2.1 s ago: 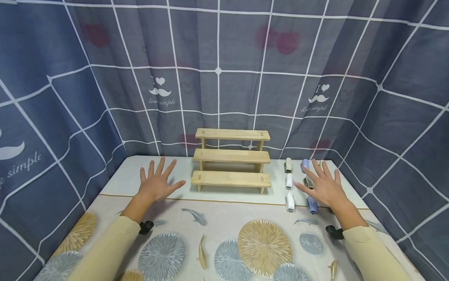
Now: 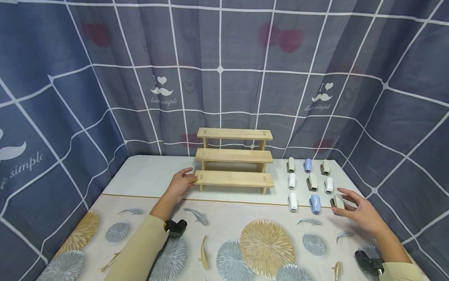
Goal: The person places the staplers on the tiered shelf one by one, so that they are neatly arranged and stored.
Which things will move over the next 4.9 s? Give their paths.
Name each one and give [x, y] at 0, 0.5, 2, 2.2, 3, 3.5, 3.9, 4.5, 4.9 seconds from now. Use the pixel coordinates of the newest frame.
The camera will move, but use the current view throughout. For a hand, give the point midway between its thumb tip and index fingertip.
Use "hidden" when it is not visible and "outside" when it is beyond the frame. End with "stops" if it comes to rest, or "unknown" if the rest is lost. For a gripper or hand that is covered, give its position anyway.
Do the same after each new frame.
cream mini stapler: [337, 204] [338, 204] [336, 203] [335, 201] [314, 193] [296, 189] [279, 184] [258, 172] [243, 160]
right hand: [337, 201] [337, 204] [336, 207] [334, 205] [313, 195] [295, 191] [278, 185] [256, 174] [240, 161]

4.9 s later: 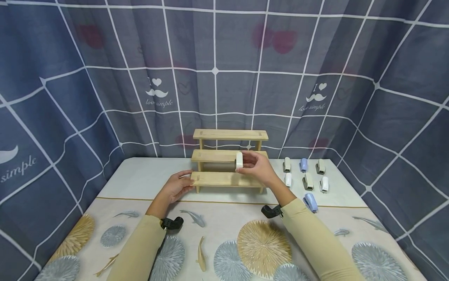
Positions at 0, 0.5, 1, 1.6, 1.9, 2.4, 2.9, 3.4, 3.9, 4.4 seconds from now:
cream mini stapler: [239, 161] [223, 149] [213, 135] [212, 127] stops
right hand: [236, 162] [221, 150] [209, 135] [209, 127] [209, 127] [209, 128] [211, 128] [223, 135] [239, 155] [262, 172]

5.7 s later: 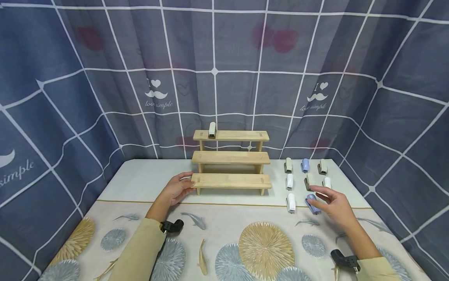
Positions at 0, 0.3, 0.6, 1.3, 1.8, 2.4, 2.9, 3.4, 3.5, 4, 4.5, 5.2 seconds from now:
light blue mini stapler: [313, 204] [313, 204] [312, 203] [313, 203] [313, 203] [313, 204] [312, 204] [308, 203] [307, 202] [300, 200] [289, 197] [268, 191]
right hand: [311, 197] [312, 200] [313, 203] [313, 206] [312, 206] [313, 207] [313, 206] [308, 205] [307, 205] [299, 202] [288, 199] [267, 194]

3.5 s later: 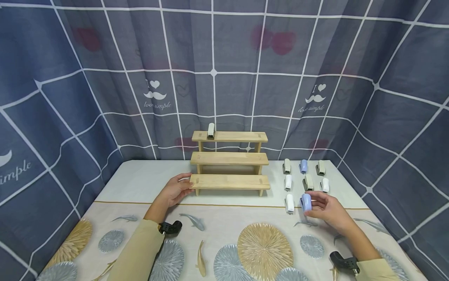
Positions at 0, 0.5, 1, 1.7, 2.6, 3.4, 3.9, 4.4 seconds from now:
light blue mini stapler: [306, 203] [298, 200] [287, 197] [266, 192] [241, 174] [226, 145] [228, 133] [229, 129]
right hand: [306, 205] [298, 203] [287, 199] [265, 194] [240, 176] [223, 146] [225, 133] [226, 129]

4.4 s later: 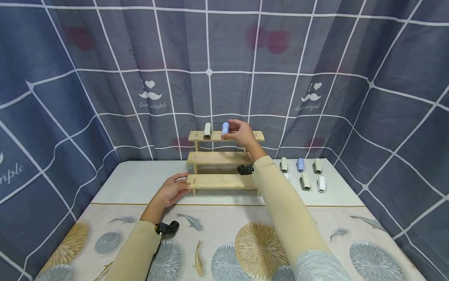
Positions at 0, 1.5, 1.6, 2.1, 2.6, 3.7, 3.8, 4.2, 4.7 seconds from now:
right hand: [222, 129] [226, 130] [226, 130] [234, 143] [244, 165] [277, 187] [279, 188] [285, 193] [286, 202]

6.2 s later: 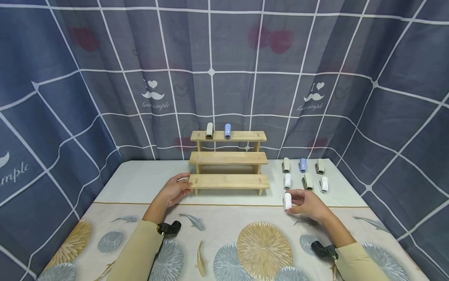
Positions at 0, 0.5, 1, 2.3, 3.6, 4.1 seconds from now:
white mini stapler: [288, 201] [283, 198] [279, 191] [261, 162] [247, 133] [248, 129]
right hand: [287, 205] [282, 200] [278, 193] [260, 162] [246, 133] [246, 130]

